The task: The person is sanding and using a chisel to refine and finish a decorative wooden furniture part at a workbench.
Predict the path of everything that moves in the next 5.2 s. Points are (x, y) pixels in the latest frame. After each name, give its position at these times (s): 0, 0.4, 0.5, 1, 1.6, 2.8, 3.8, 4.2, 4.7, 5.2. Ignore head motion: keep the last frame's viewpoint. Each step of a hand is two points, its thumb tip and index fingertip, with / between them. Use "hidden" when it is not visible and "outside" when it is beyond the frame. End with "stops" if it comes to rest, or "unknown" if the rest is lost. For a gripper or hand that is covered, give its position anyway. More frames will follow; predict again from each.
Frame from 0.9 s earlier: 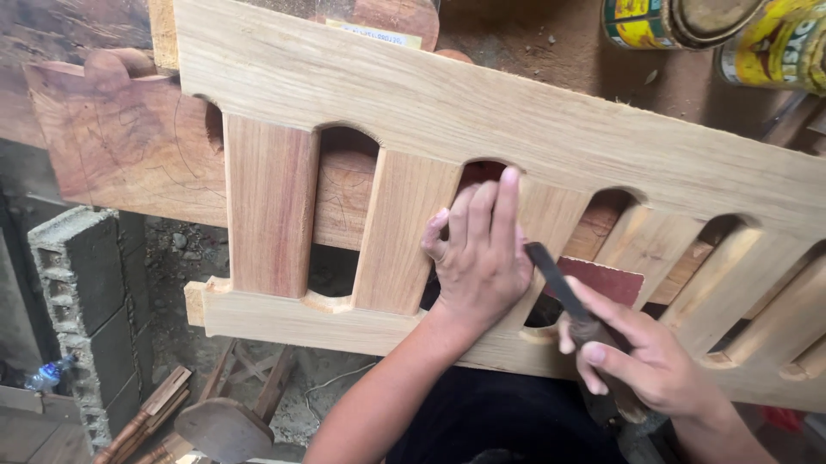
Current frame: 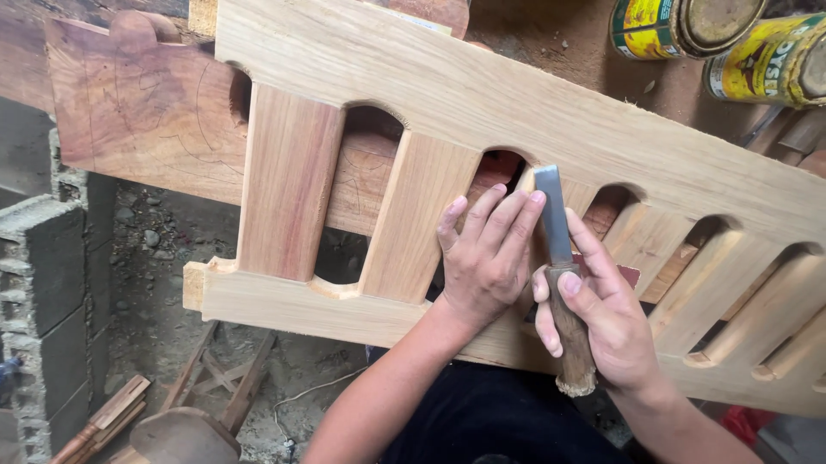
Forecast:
wooden-handled chisel: (564, 277) (557, 275) (556, 275) (564, 275) (710, 243) (681, 254) stops
dark red sandpaper piece: (622, 276) (622, 276) (622, 276) (622, 276) (605, 332) (541, 316) (513, 143) (541, 157) (494, 146) (508, 166)
left hand: (522, 228)/(534, 189) (518, 227)/(530, 188) (518, 227)/(530, 187) (519, 226)/(526, 190) (570, 309)/(575, 272) (530, 337)/(521, 315) (250, 141)/(195, 129) (244, 142)/(185, 132) stops
right hand: (571, 278)/(563, 213) (568, 275)/(561, 213) (567, 277)/(562, 213) (565, 295)/(566, 226) (685, 259)/(740, 226) (561, 265)/(543, 225) (496, 158)/(534, 131) (492, 157)/(530, 133) (474, 150)/(496, 133) (483, 168)/(511, 150)

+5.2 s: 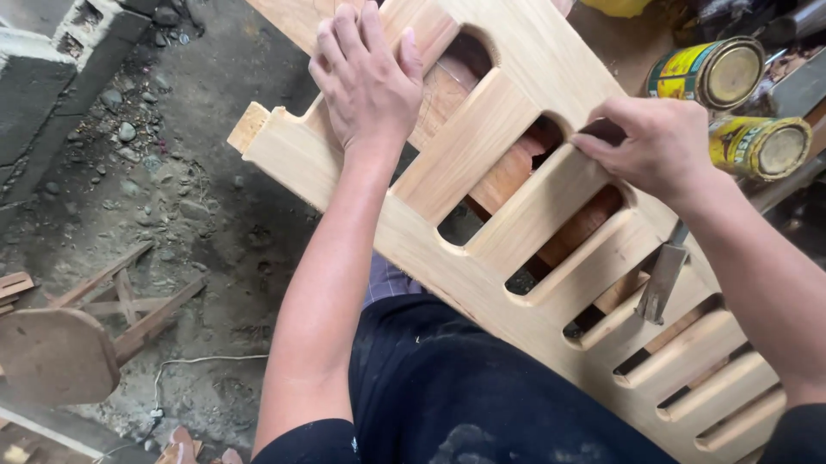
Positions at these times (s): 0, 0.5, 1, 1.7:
dark red sandpaper piece: (601, 131) (561, 113) (607, 121) (590, 139)
right hand: (576, 132)/(600, 127) (556, 116)/(574, 107) (566, 130)/(593, 118) (560, 132)/(588, 132)

